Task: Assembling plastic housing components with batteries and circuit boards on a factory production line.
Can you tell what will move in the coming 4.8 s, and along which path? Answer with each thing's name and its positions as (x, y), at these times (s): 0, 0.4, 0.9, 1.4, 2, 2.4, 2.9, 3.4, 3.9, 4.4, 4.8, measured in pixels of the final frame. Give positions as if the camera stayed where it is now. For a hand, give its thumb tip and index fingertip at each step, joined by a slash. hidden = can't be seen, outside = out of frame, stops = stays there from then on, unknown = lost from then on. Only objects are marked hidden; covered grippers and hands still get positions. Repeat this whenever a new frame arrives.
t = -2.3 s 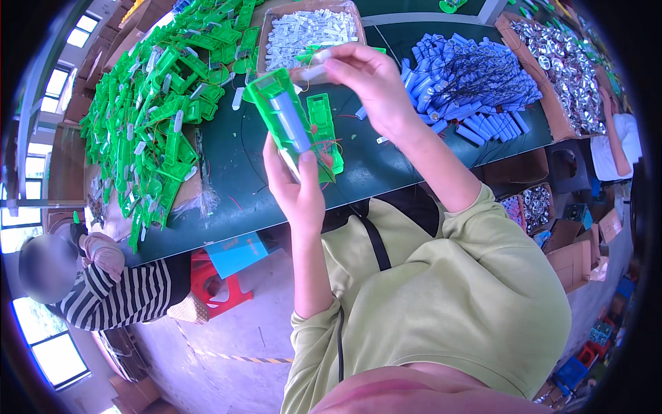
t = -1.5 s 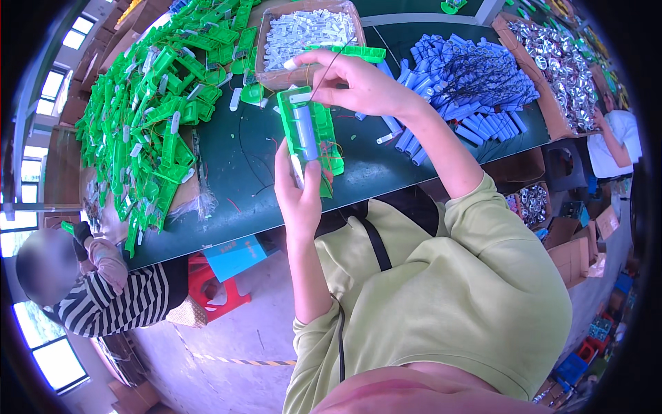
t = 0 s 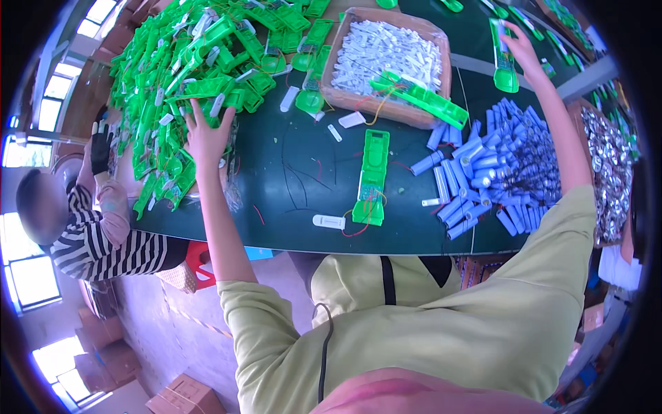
green plastic housing with wires: hidden hidden (190, 206) (211, 206) (394, 197) (357, 166) (304, 144) (340, 157) (401, 183) (404, 182) (414, 194)
green plastic housing with wires: (212, 88) (270, 104) (281, 118) (287, 113) hidden hidden hidden hidden hidden hidden hidden
left hand: (230, 115)/(192, 105) (249, 129)/(229, 103) (229, 118)/(211, 106) (203, 212)/(192, 191) (400, 223)/(366, 192) (331, 193)/(381, 168) (309, 192)/(324, 153) (320, 180)/(329, 160) (376, 204)/(382, 185) (387, 207)/(385, 190) (397, 216)/(393, 204)
right hand: (497, 35)/(495, 22) (492, 35)/(499, 31) (503, 16)/(504, 12) (512, 45)/(498, 24) (390, 216)/(396, 188) (403, 207)/(376, 191) (414, 226)/(402, 208) (468, 208)/(466, 173) (437, 167)/(431, 133) (434, 151)/(423, 141) (472, 168)/(460, 149)

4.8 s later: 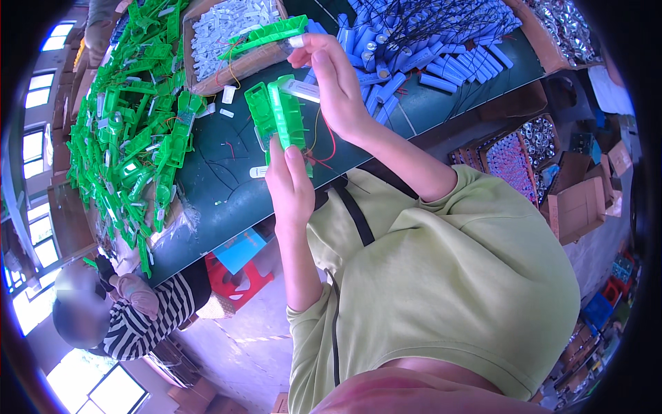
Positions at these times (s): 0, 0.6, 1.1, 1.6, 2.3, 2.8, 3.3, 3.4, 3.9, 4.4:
green plastic housing with wires: (282, 116) (286, 136) (269, 135) (244, 133) (232, 131) (261, 119) (255, 126) (245, 124) (244, 105) (257, 102)
left hand: (291, 145)/(292, 137) (263, 158)/(318, 144) (243, 156)/(285, 135) (222, 158)/(238, 127) (223, 150)/(224, 124) (267, 141)/(250, 118) (257, 146)/(245, 123) (242, 145)/(241, 121) (262, 120)/(244, 106) (269, 117)/(259, 98)
right hand: (314, 53)/(298, 48) (292, 104)/(275, 69) (306, 106)/(277, 76) (293, 132)/(282, 117) (287, 144)/(280, 136) (274, 132)/(284, 112) (279, 123)/(283, 122) (279, 140)/(285, 136) (280, 135)/(284, 129) (331, 26)/(325, 18)

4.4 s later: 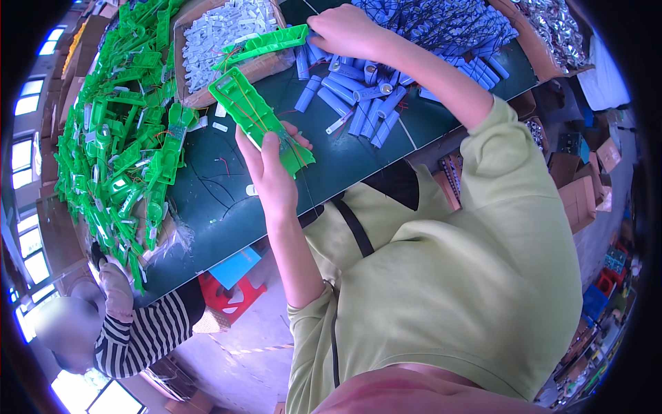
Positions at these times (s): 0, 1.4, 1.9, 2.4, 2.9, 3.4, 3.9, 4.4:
green plastic housing with wires: (257, 118) (270, 139) (261, 139) (231, 150) (226, 161) (240, 167) (231, 167) (244, 159)
blue cylindrical battery: (319, 48) (278, 123) (264, 128) (227, 144) (229, 158) (251, 171) (234, 162) (249, 151)
small white plastic clip: hidden hidden hidden hidden (232, 31) (243, 122) (223, 104) (216, 115)
left hand: (269, 134)/(258, 113) (290, 154)/(268, 129) (280, 159)/(263, 133) (242, 167)/(230, 145) (241, 181)/(229, 157) (272, 204)/(237, 165) (255, 193)/(232, 160) (267, 183)/(241, 153)
right hand: (329, 36)/(323, 27) (276, 120)/(262, 99) (263, 129)/(254, 89) (258, 8)/(267, 5) (237, 38)/(240, 29) (258, 127)/(235, 118) (233, 105)/(230, 88) (225, 109)/(227, 97)

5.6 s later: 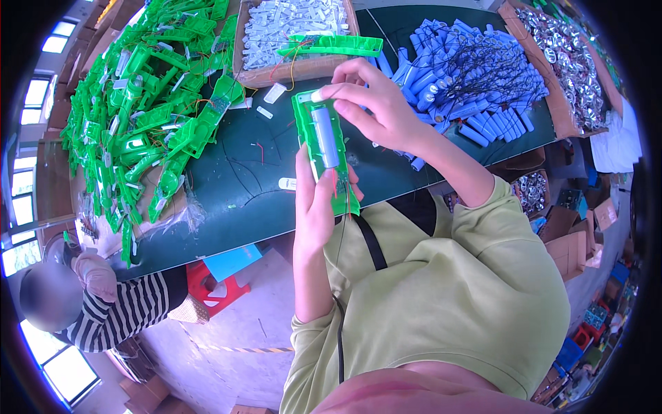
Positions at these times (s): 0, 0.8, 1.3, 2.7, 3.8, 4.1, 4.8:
green plastic housing with wires: (324, 145) outside outside outside outside outside hidden
green plastic housing with wires: (333, 46) (345, 41) (266, 17) outside (407, 73) (448, 127) (400, 94)
blue cylindrical battery: (325, 137) outside hidden hidden hidden hidden hidden
left hand: (330, 170)/(322, 139) (337, 65)/(339, 31) (306, 33)/(258, 7) (333, 43)/(354, 40) (378, 107)/(367, 78) (405, 145)/(399, 143) (378, 121)/(365, 88)
right hand: (337, 107)/(323, 96) outside outside (518, 40)/outside (432, 43)/(415, 72) (468, 62)/(432, 60) (420, 103)/(409, 85)

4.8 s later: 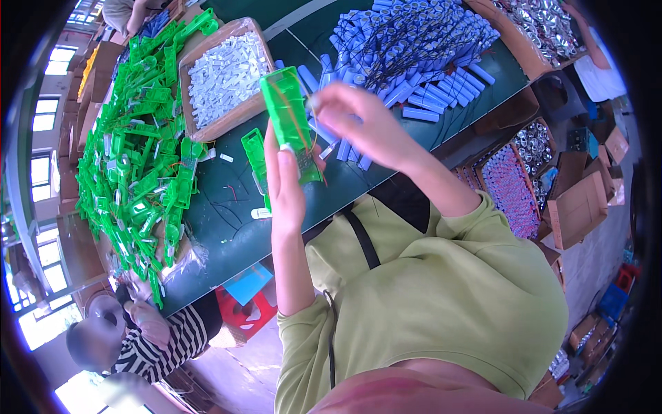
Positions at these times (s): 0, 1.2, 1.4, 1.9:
green plastic housing with wires: (290, 119) (260, 108) (255, 117) (267, 116)
blue cylindrical battery: hidden (314, 74) (312, 72) (274, 88)
left hand: (282, 150)/(280, 116) (268, 130)/(259, 108) (267, 137)/(253, 113) (282, 141)/(259, 114)
right hand: (317, 115)/(313, 98) (306, 69)/(310, 61) (303, 73)/(293, 59) (273, 94)/(259, 66)

